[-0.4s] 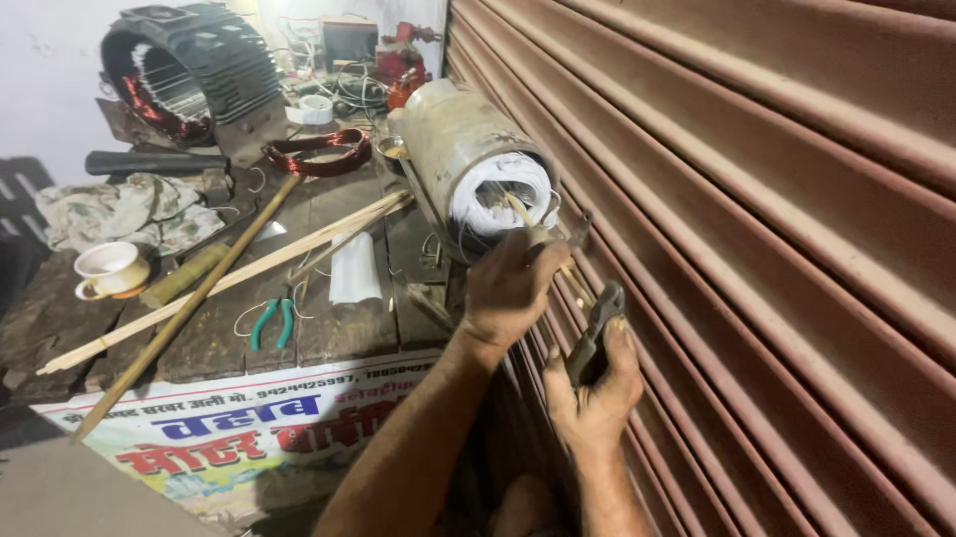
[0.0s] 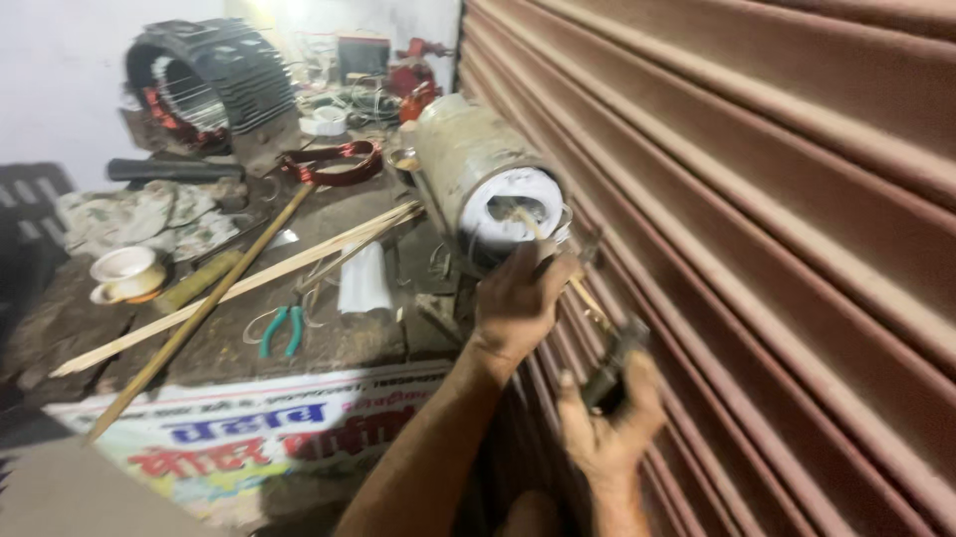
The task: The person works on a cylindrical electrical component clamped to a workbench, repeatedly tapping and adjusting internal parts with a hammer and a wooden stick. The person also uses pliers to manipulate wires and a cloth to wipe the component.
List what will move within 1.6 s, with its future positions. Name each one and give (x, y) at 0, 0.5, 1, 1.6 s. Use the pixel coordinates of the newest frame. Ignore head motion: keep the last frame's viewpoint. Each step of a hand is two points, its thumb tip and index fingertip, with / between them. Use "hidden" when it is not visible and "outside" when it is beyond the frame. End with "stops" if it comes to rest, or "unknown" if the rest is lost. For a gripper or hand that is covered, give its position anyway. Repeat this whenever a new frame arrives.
dark metal pliers: (614, 367) (598, 336) (601, 330) (592, 324)
left hand: (558, 273)/(570, 266) (553, 272)/(569, 253) (546, 273)/(566, 251) (555, 261)/(575, 237)
right hand: (568, 380)/(637, 362) (568, 370)/(621, 345) (574, 363)/(621, 343) (568, 347)/(615, 319)

